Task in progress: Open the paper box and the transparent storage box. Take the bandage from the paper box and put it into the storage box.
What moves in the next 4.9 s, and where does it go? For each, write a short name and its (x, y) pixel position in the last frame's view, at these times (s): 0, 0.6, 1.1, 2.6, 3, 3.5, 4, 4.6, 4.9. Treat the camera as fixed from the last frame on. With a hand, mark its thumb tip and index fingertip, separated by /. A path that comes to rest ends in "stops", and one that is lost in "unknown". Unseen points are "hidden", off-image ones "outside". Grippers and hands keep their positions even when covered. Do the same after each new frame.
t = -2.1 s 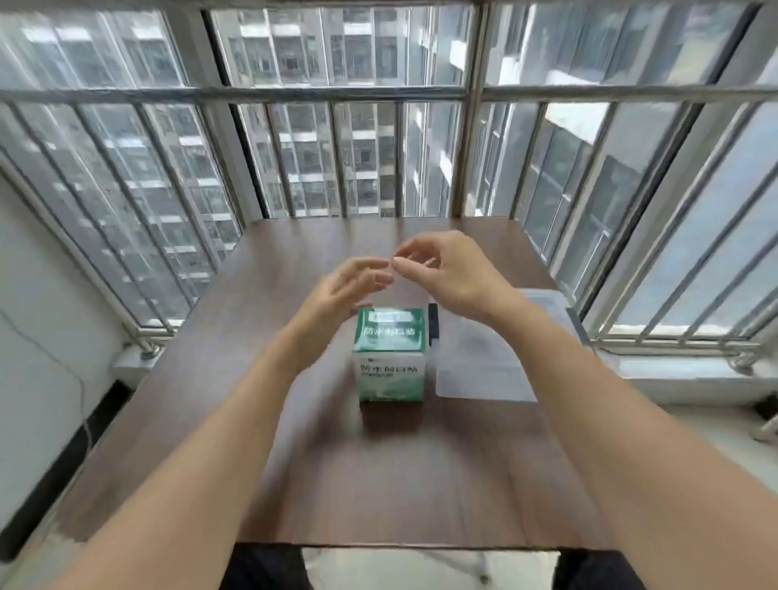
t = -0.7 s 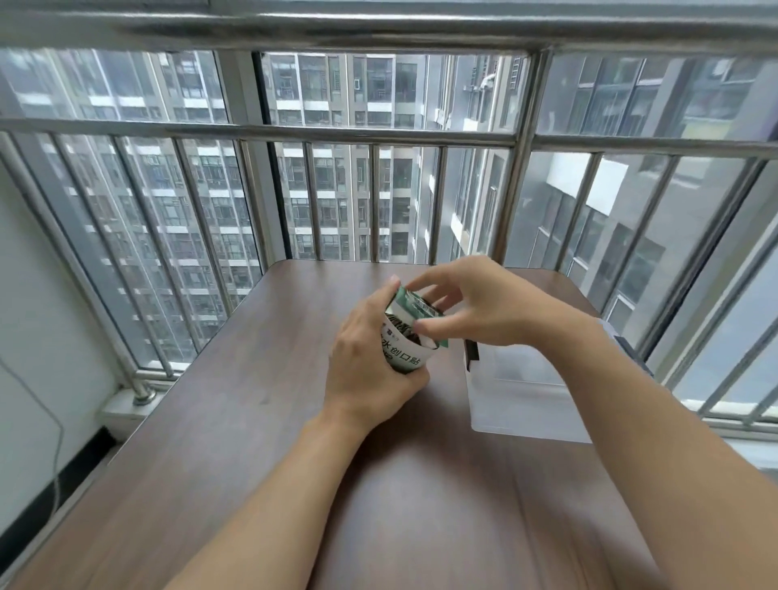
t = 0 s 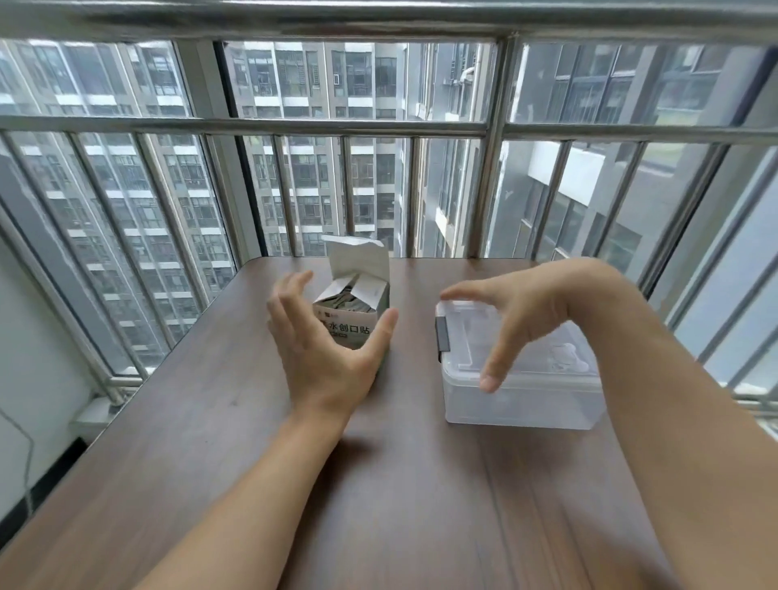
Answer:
green and white paper box: (354, 315) (351, 318) (351, 318) (364, 313) (365, 316) (388, 320) (390, 325) (390, 327) (384, 323)
transparent storage box: (520, 375) (490, 376) (488, 385) (473, 382) stops
transparent storage box lid: (523, 341) (488, 335) (485, 337) (473, 334) stops
left hand: (390, 311)/(316, 275) (421, 333)/(429, 325) (402, 328)/(414, 320) (388, 343)/(345, 291) (380, 343)/(344, 288) (393, 355)/(376, 272) (394, 359)/(379, 265) (394, 357)/(373, 261) (393, 352)/(360, 260)
right hand: (486, 393)/(444, 299) (526, 323)/(529, 346) (508, 370)/(505, 287) (408, 284)/(394, 283) (371, 291)/(393, 302) (389, 284)/(384, 285) (388, 290)/(379, 290) (376, 283)/(360, 290) (373, 273)/(362, 273)

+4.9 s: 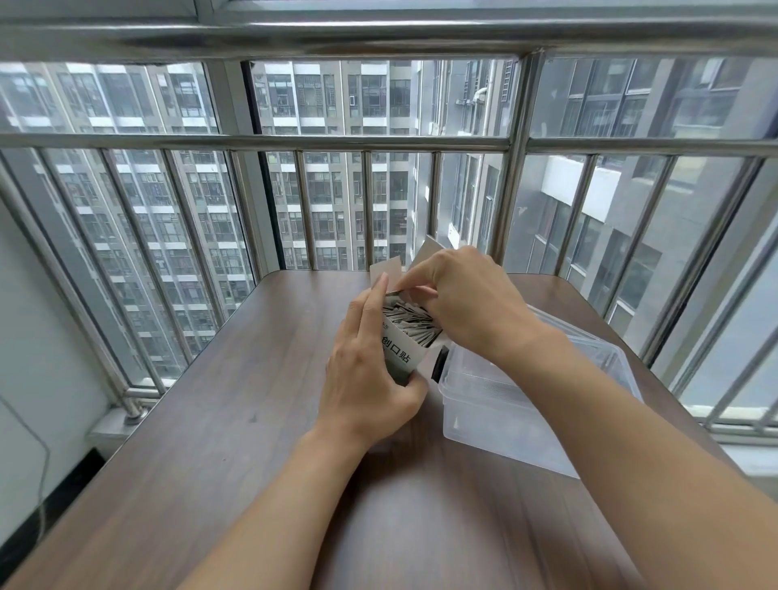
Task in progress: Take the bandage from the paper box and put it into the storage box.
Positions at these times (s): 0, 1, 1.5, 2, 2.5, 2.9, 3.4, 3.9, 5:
green and white paper box: (408, 339) (388, 330) (382, 322) (370, 320) (350, 316) stops
bunch of wrapped bandages: hidden (409, 274) (432, 236) (347, 301) (406, 339) (420, 349) (416, 323) (404, 319) (422, 321)
left hand: (417, 370)/(385, 273) (407, 359)/(357, 276) (415, 337)/(352, 273) (402, 283)/(348, 245) (441, 317)/(455, 310) (442, 305)/(477, 314) (399, 297)/(448, 303) (441, 332)/(444, 305) (408, 295)/(457, 333)
right hand: (397, 288)/(386, 287) (438, 240)/(425, 259) (466, 219)/(454, 220) (382, 290)/(374, 296) (429, 305)/(401, 252) (418, 375)/(395, 313) (416, 317)/(401, 273) (401, 320)/(385, 276) (419, 260)/(420, 268)

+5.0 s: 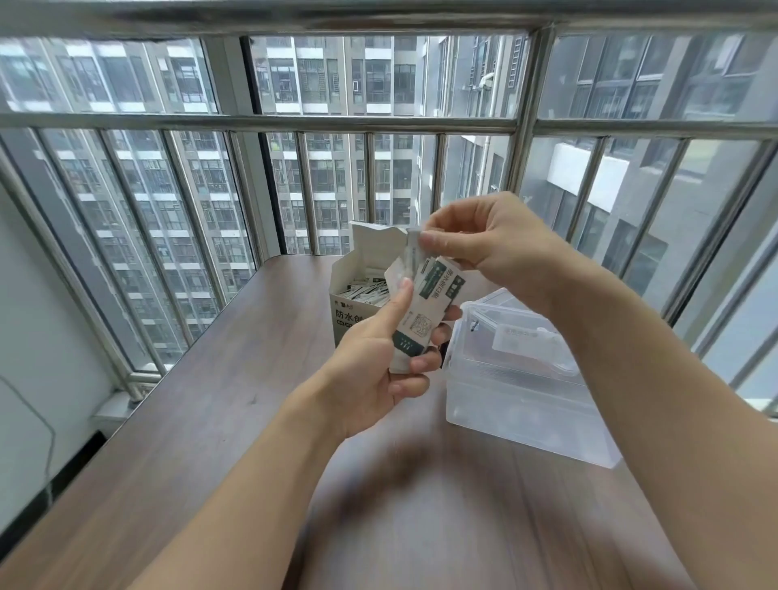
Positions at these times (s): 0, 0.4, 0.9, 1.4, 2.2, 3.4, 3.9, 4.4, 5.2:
transparent storage box: (529, 389) (529, 389) (529, 389) (529, 389) (529, 389) (529, 389) (529, 389) (529, 389) (543, 402)
bunch of wrapped bandages: (423, 304) (386, 294) (382, 306) (398, 309) (380, 307) (385, 315) (413, 320) (429, 304) (479, 384)
left hand: (409, 276)/(459, 317) (375, 275)/(426, 281) (406, 281)/(430, 295) (441, 310)/(441, 311) (409, 278)/(418, 294) (418, 293)/(428, 294) (445, 351)/(433, 316) (460, 342)/(426, 293) (502, 411)/(474, 386)
right hand: (421, 241)/(422, 249) (436, 190)/(442, 190) (403, 354)/(385, 300) (396, 340)/(366, 256) (410, 302)/(402, 298) (417, 314)/(401, 286) (417, 312)/(416, 321) (427, 304)/(426, 297) (472, 384)/(489, 379)

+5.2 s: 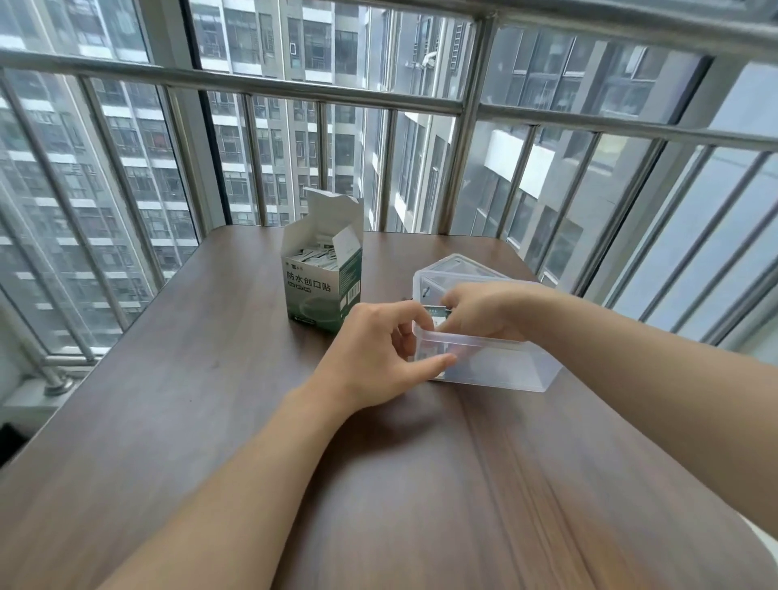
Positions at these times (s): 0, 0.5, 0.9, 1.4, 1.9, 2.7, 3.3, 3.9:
green and white paper box: (322, 275) (322, 275) (324, 274) (324, 279) (326, 278) (333, 274) (339, 276) (342, 266)
bunch of wrapped bandages: hidden hidden hidden hidden hidden (331, 249) (331, 241) (382, 247)
left hand: (453, 357)/(429, 338) (441, 318)/(409, 285) (359, 297)/(301, 243) (358, 302)/(308, 254) (357, 301)/(305, 253) (356, 296)/(311, 244) (354, 295)/(311, 250) (318, 233)/(330, 239)
right hand: (426, 340)/(440, 336) (439, 319)/(447, 310) (306, 231)/(311, 242) (340, 247)/(333, 249) (351, 248)/(339, 256) (340, 229)/(339, 230) (335, 227)/(334, 222) (394, 207)/(391, 218)

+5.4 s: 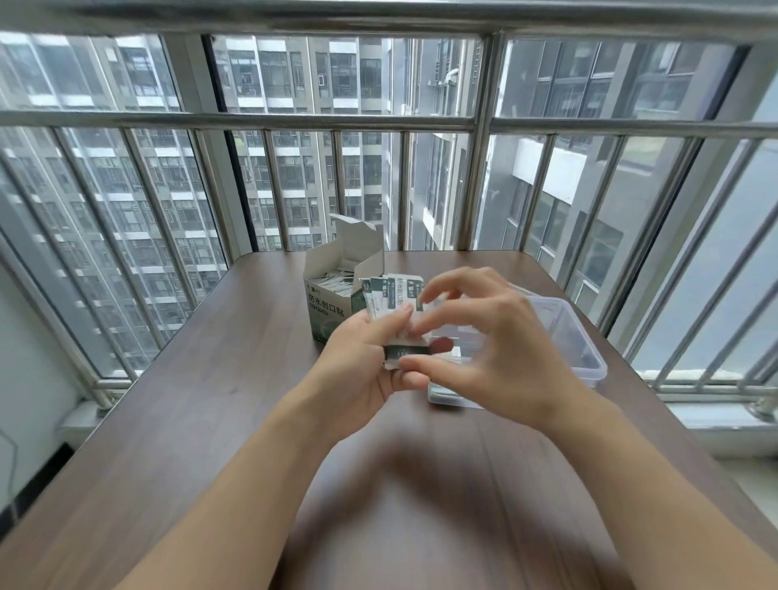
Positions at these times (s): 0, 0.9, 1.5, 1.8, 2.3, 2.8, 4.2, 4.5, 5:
green and white paper box: (339, 294) (339, 294) (339, 294) (339, 294) (339, 294) (339, 294) (345, 307) stops
bunch of wrapped bandages: (399, 316) (426, 331) (434, 354) (486, 276) (484, 323) (482, 370) (477, 375) stops
left hand: (413, 296)/(438, 312) (450, 343)/(477, 321) (463, 379)/(470, 362) (418, 282)/(422, 300) (438, 349)/(433, 308) (452, 380)/(449, 344) (370, 330)/(319, 291) (373, 332)/(321, 294) (376, 333)/(324, 297)
right hand: (403, 358)/(413, 330) (420, 307)/(411, 291) (440, 331)/(429, 318) (509, 259)/(494, 249) (490, 307)/(490, 308) (489, 353)/(472, 348) (359, 273)/(357, 273) (341, 284)/(338, 281) (351, 283)/(351, 289)

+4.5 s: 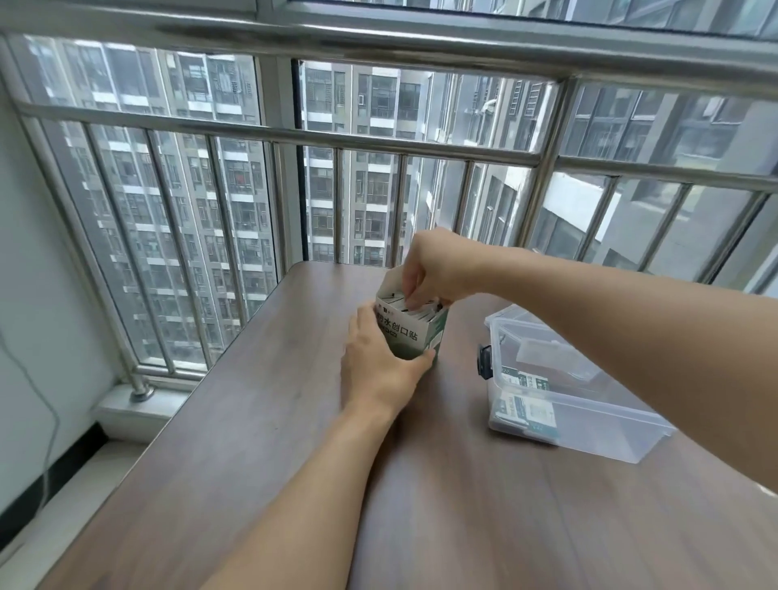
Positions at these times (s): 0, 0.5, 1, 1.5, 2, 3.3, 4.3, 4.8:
green and white paper box: (411, 326) (412, 327) (406, 325) (402, 320) (426, 263) stops
bunch of wrapped bandages: hidden hidden (407, 293) (430, 242) (468, 302) (435, 302) (422, 307) (427, 310)
left hand: (435, 351)/(388, 308) (440, 353)/(391, 312) (433, 347)/(374, 299) (430, 321)/(367, 278) (413, 276)/(431, 295) (430, 293)/(455, 293) (451, 314)/(444, 299) (460, 321)/(450, 304)
right hand: (411, 301)/(408, 298) (420, 301)/(424, 308) (406, 280)/(412, 283) (457, 212)/(460, 225) (491, 268)/(490, 279) (470, 314)/(465, 302) (457, 307)/(454, 273) (462, 292)/(458, 278)

